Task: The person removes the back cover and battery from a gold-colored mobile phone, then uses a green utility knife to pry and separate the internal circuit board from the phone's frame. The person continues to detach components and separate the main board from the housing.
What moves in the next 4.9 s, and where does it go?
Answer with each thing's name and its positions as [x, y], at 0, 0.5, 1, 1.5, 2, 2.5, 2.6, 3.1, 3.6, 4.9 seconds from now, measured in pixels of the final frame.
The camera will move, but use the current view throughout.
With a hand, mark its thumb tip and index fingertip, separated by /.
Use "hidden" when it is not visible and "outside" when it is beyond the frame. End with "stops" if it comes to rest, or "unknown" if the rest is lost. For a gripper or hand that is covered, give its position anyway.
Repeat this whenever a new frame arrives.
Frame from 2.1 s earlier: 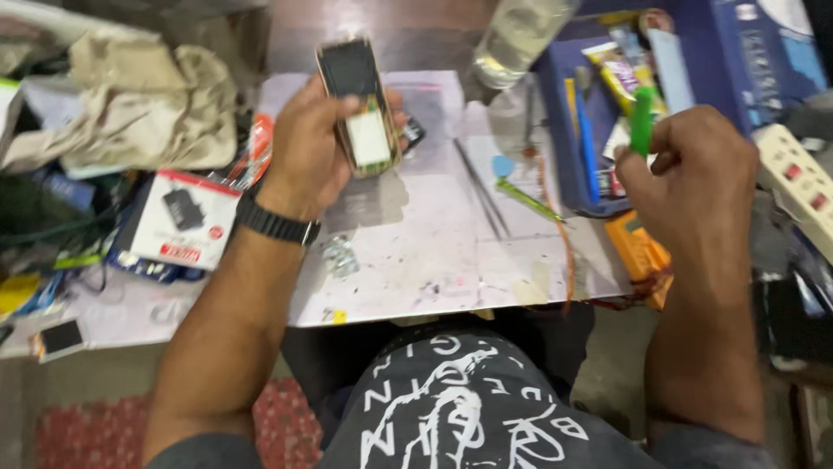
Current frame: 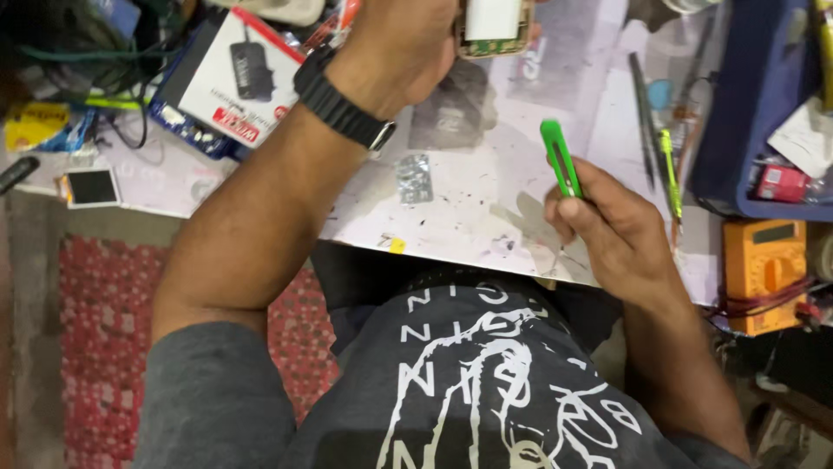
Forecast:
gold mobile phone body: [493, 23] [536, 51] [539, 65] [540, 66] [542, 57] [537, 62] [538, 64] [549, 67] [543, 65] [542, 36]
green utility knife: [564, 167] [668, 156] [655, 170] [640, 146] [673, 122] [682, 111] [682, 119] [670, 156] [623, 142] [560, 162]
black plastic inner cover: hidden [549, 1] [553, 17] [553, 22] [560, 10] [557, 16] [558, 17] [569, 24] [566, 19] outside
left hand: outside [539, 31]/[566, 17] [539, 44]/[570, 27] [537, 49]/[571, 40] outside/[574, 35] outside/[569, 36] outside/[570, 37] outside/[593, 42] outside/[584, 34] outside/[580, 2]
right hand: [568, 209]/[555, 166] [674, 173]/[678, 97] [627, 128]/[645, 95] [608, 107]/[631, 74] [642, 102]/[639, 69] [659, 102]/[645, 72] [654, 106]/[647, 74] [628, 121]/[648, 86] [582, 103]/[608, 67] [540, 122]/[568, 63]

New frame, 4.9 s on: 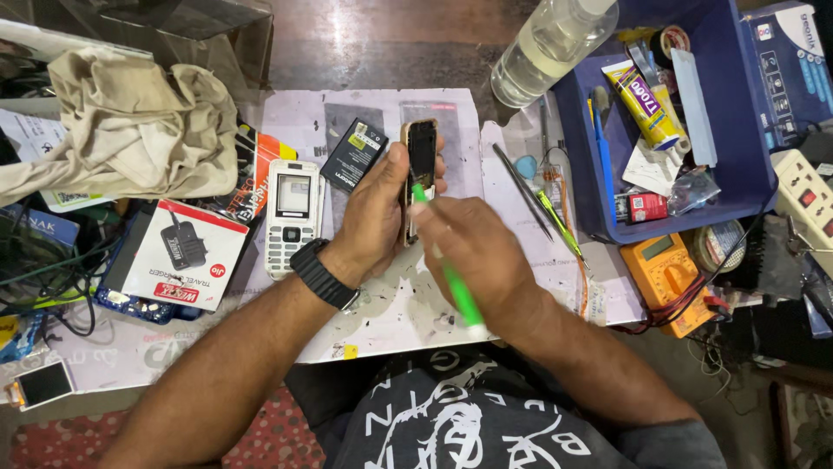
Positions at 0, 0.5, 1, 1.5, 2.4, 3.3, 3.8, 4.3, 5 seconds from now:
green utility knife: [450, 270] [481, 250] [459, 276] [443, 295] [516, 241] [538, 208] [526, 232] [541, 200] [548, 203]
right hand: [431, 241]/[425, 207] [443, 225]/[447, 201] [430, 240]/[430, 215] [428, 256]/[409, 224] [481, 217]/[490, 196] [509, 202]/[505, 179] [492, 209]/[496, 187] [519, 187]/[508, 163] [524, 198]/[515, 174]

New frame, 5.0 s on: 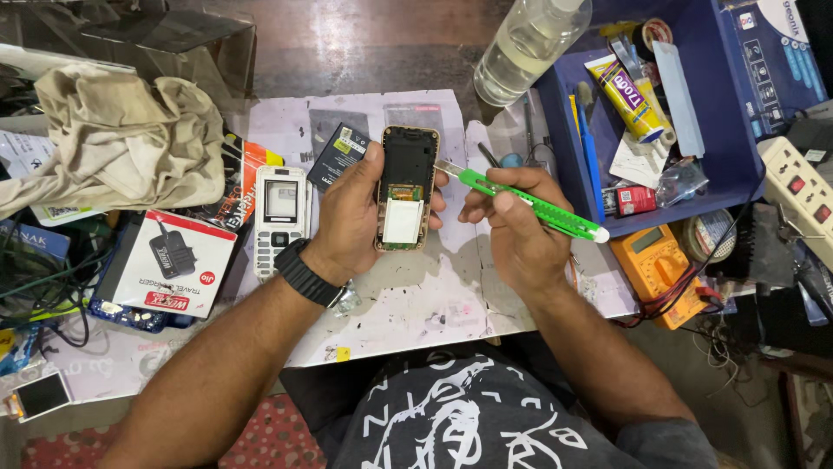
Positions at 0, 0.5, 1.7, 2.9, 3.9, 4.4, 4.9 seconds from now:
gold mobile phone body: [406, 188] [404, 187] [408, 193] [224, 110] [382, 166] [396, 175] [411, 194]
green utility knife: [531, 205] [529, 201] [487, 195] [394, 170] [446, 463] [526, 271] [563, 218]
black plastic inner cover: [410, 156] [408, 154] [404, 189] [319, 190] [281, 203] stops
left hand: [367, 142]/[429, 153] [366, 142]/[427, 152] [390, 150]/[432, 160] [106, 53]/[201, 48] [350, 129]/[402, 131] [370, 145]/[416, 147] [383, 160]/[439, 168]
right hand: [506, 200]/[497, 177] [507, 196]/[497, 176] [431, 191]/[448, 155] [356, 187]/[356, 147] [511, 452]/[475, 447] [488, 261]/[490, 227] [522, 211]/[539, 188]

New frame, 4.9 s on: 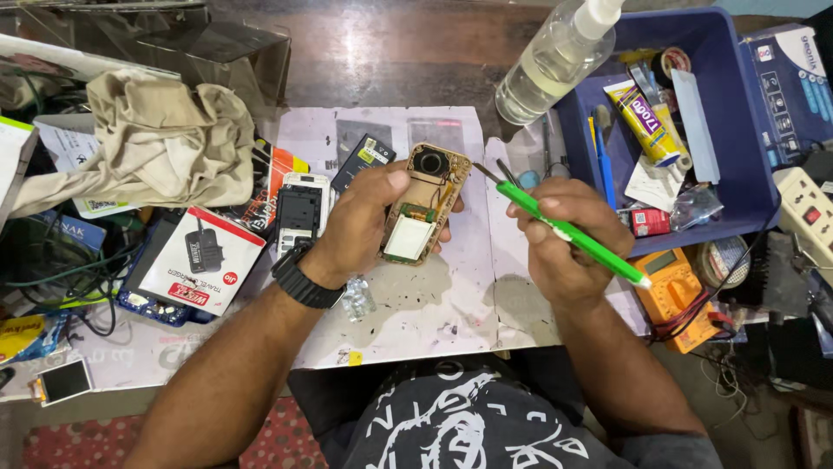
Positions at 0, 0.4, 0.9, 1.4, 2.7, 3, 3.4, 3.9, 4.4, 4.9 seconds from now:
gold mobile phone body: [424, 205] [412, 195] [421, 204] [424, 206] [427, 217] [428, 218] [429, 219] [434, 223] stops
green utility knife: [570, 232] [554, 240] [537, 233] [531, 225] [558, 202] [561, 200] [557, 214] [571, 199] [581, 197] [565, 230]
left hand: [400, 171]/[451, 181] [391, 164]/[429, 172] [411, 183]/[445, 180] [419, 184]/[450, 183] [426, 192]/[455, 195] [427, 193]/[455, 190] [435, 197]/[456, 203] [443, 200]/[458, 210] [446, 202]/[461, 212] [443, 202]/[454, 216]
right hand: [531, 224]/[548, 203] [514, 229]/[530, 209] [498, 213]/[509, 198] [496, 206]/[499, 193] [516, 203]/[520, 184] [519, 199]/[523, 180] [493, 196]/[501, 184] [506, 192]/[516, 181] [515, 193]/[529, 180] [496, 203]/[510, 193]

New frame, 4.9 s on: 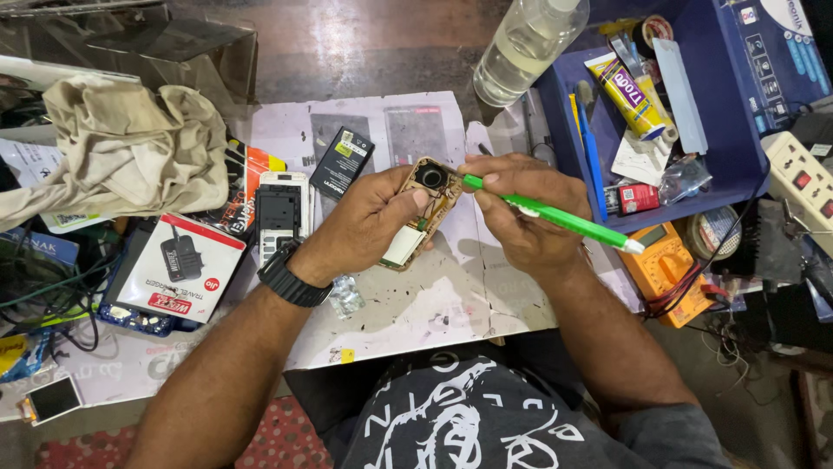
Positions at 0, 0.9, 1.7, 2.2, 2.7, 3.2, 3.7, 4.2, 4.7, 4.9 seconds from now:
gold mobile phone body: [416, 214] [417, 217] [417, 215] [413, 217] [410, 212] [409, 211] [407, 210] [404, 211] [372, 215] [355, 211]
green utility knife: [549, 214] [561, 200] [584, 192] [555, 209] [584, 196] [588, 203] [586, 202] [595, 179] stops
left hand: [423, 191]/[438, 205] [422, 192]/[451, 189] [423, 196]/[450, 190] [420, 204]/[448, 188] [408, 188]/[439, 187] [401, 180]/[438, 182] [397, 179]/[436, 183] [411, 180]/[424, 180] [367, 163]/[422, 189] [351, 163]/[415, 189]
right hand: [478, 190]/[490, 179] [493, 204]/[504, 186] [514, 188]/[533, 167] [480, 204]/[490, 187] [513, 195]/[528, 175] [515, 189]/[535, 172] [511, 192]/[534, 174] [541, 180]/[550, 161] [530, 185]/[539, 170] [528, 187]/[540, 173]

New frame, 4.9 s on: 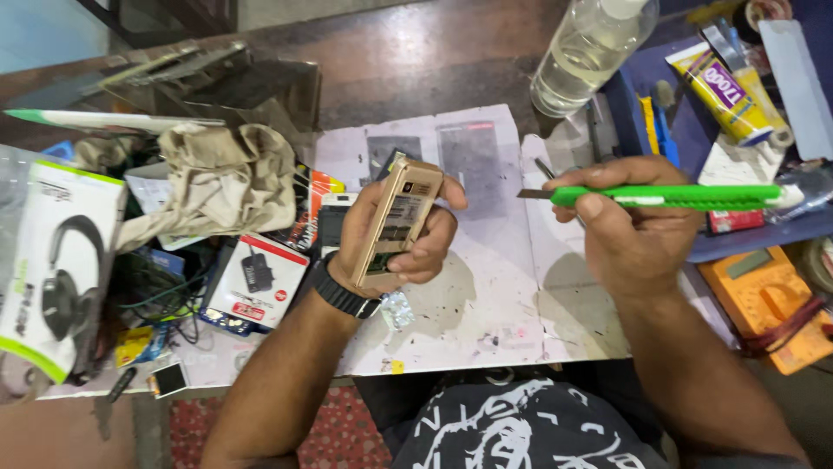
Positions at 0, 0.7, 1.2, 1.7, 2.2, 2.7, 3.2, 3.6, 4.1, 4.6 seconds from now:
gold mobile phone body: [397, 224] [392, 228] [460, 218] [468, 225] [484, 218] [472, 229] [468, 210] [455, 210] [464, 212] [470, 212]
green utility knife: [669, 197] [673, 199] [670, 207] [640, 190] [672, 207] [689, 229] [644, 219] [640, 218] [634, 218] [610, 220]
left hand: [393, 177]/[458, 202] [387, 181]/[455, 220] [459, 195]/[457, 191] [468, 205]/[466, 205] [481, 226]/[469, 205] [468, 233]/[442, 230] [470, 223]/[453, 200] [445, 197]/[447, 185] [452, 207]/[459, 185] [448, 203]/[459, 195]
right hand: [586, 199]/[602, 183] [587, 199]/[598, 186] [583, 200]/[603, 184] [564, 193]/[582, 167] [594, 205]/[612, 180] [610, 226]/[631, 194] [568, 214]/[585, 187] [554, 213]/[579, 191] [557, 203]/[580, 183] [540, 206]/[558, 189]

